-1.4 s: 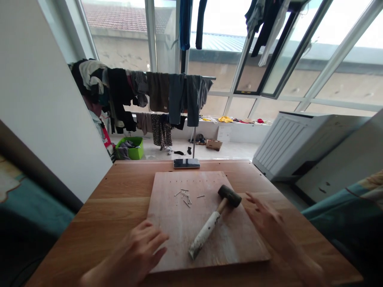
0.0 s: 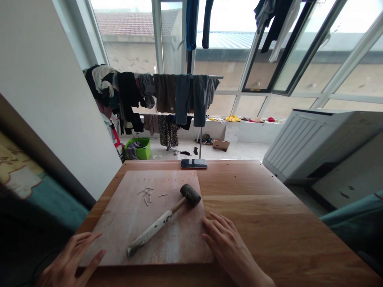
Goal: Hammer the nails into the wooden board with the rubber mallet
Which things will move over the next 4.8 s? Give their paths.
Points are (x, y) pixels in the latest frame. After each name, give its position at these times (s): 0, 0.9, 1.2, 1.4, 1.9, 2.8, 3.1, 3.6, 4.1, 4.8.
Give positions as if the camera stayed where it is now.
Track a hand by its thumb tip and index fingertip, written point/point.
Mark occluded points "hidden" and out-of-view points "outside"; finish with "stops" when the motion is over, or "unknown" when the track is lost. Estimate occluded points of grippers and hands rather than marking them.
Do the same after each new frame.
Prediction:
rubber mallet with white grip: (169, 214) (223, 211) (202, 204) (164, 181) (152, 189) (150, 189) (150, 189) (154, 187) (157, 189) (158, 189)
wooden board: (153, 212) (199, 209) stops
left hand: (104, 250)/(104, 235) (218, 227)/(220, 222) (200, 213)/(196, 213) (164, 192)/(162, 197) (147, 196)/(147, 199) (146, 197)/(145, 201) (146, 197)/(144, 202) (150, 195)/(149, 200) (154, 196)/(154, 199) (153, 197)/(153, 199)
right hand: (205, 236)/(200, 222) (255, 229)/(253, 218) (256, 226)/(252, 215) (254, 221)/(250, 214) (192, 184)/(186, 184) (180, 177)/(175, 175) (180, 177)/(175, 175) (179, 178)/(175, 177) (179, 178)/(177, 179) (184, 176)/(183, 174)

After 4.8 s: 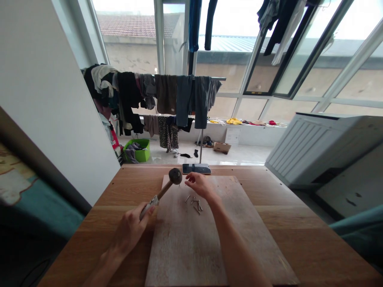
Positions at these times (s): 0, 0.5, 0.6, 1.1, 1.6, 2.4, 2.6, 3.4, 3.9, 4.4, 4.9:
rubber mallet with white grip: (157, 198) (157, 197) (156, 197) (157, 197) (157, 196) (168, 197) stops
steel nail: hidden hidden hidden (183, 192) (188, 180) hidden hidden (186, 184) stops
left hand: (152, 207)/(152, 209) (152, 206)/(151, 209) (152, 206)/(151, 209) (152, 206)/(151, 209) (152, 206)/(152, 209) (163, 207)/(161, 207) (164, 207)/(162, 209) (163, 208)/(162, 211) (162, 207)/(162, 211) (162, 207)/(162, 212) (163, 206)/(163, 209)
right hand: (186, 183)/(185, 181) (187, 198)/(185, 198) (186, 197)/(184, 198) (189, 198)/(182, 196) (190, 182)/(186, 181) (191, 186)/(187, 174) (192, 186)/(190, 180) (191, 198)/(188, 190) (191, 193)/(190, 188) (193, 184)/(190, 182) (193, 185)/(190, 178)

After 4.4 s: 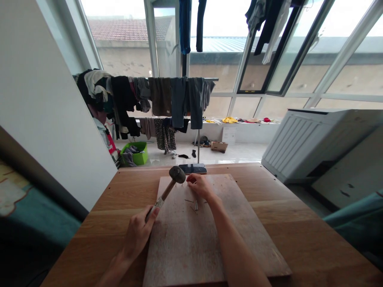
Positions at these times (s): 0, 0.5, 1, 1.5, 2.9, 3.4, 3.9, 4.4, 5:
rubber mallet with white grip: (162, 199) (164, 198) (168, 197) (166, 197) (165, 197) (169, 196) (175, 195) stops
steel nail: hidden hidden hidden (188, 200) (191, 175) (192, 183) hidden hidden hidden
left hand: (158, 208)/(158, 213) (159, 207)/(160, 210) (163, 206)/(163, 208) (162, 207)/(161, 207) (161, 207)/(161, 209) (165, 205)/(165, 209) (172, 203)/(170, 209) stops
right hand: (190, 184)/(186, 183) (190, 186)/(186, 178) (191, 186)/(187, 178) (193, 192)/(193, 186) (196, 185)/(192, 181) stops

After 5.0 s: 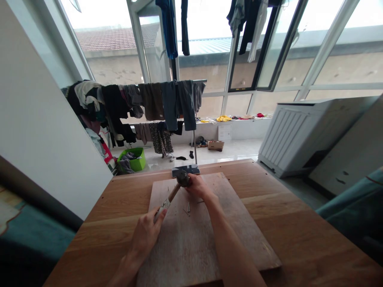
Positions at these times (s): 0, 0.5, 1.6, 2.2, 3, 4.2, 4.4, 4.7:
left hand: (164, 209)/(165, 212) (165, 212)/(165, 212) (161, 209)/(162, 214) (162, 210)/(162, 215) (173, 205)/(171, 213) stops
right hand: (188, 187)/(185, 185) (192, 203)/(186, 206) (194, 187)/(192, 186) (195, 187)/(190, 181) (195, 187)/(191, 175) (203, 187)/(198, 185) stops

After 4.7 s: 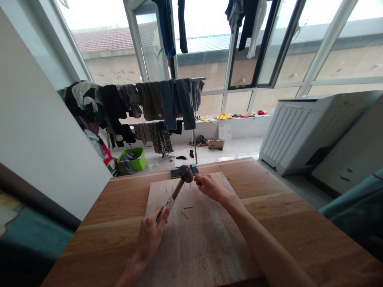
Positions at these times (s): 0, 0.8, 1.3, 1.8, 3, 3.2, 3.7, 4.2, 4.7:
rubber mallet with white grip: (172, 199) (179, 197) (180, 199) (178, 199) (177, 198) (178, 199) (185, 194) (187, 197) (178, 193)
steel nail: (188, 207) (188, 207) (188, 207) (188, 207) (206, 182) (205, 183) (205, 183) hidden hidden
left hand: (170, 208)/(169, 216) (175, 206)/(175, 214) (176, 207)/(175, 217) (175, 207)/(175, 215) (173, 211)/(173, 213) (174, 211)/(173, 212) (181, 204)/(181, 207) (184, 204)/(184, 209) (176, 202)/(176, 212)
right hand: (201, 186)/(194, 185) (198, 185)/(196, 182) (200, 186)/(196, 181) (201, 188)/(196, 182) (207, 184)/(204, 183) (207, 185)/(204, 184) (207, 184)/(203, 181) (207, 185)/(203, 179) (190, 202)/(192, 198)

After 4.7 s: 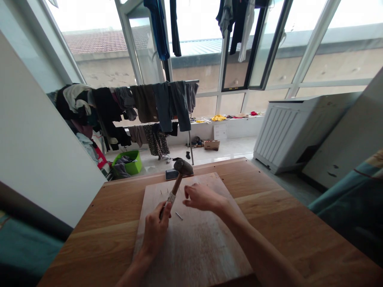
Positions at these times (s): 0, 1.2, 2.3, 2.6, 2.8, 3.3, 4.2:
rubber mallet with white grip: (173, 195) (176, 196) (177, 196) (177, 196) (177, 196) (179, 197) (190, 196)
steel nail: (179, 216) (179, 216) (207, 182) (206, 184) (206, 184) (206, 184) hidden
left hand: (170, 204)/(171, 214) (173, 205)/(173, 212) (173, 206)/(174, 211) (174, 206)/(174, 210) (173, 206)/(174, 210) (175, 207)/(175, 209) (187, 202)/(188, 208)
right hand: (185, 203)/(187, 199) (211, 189)/(206, 185) (210, 183)/(207, 185) (210, 183)/(204, 182) stops

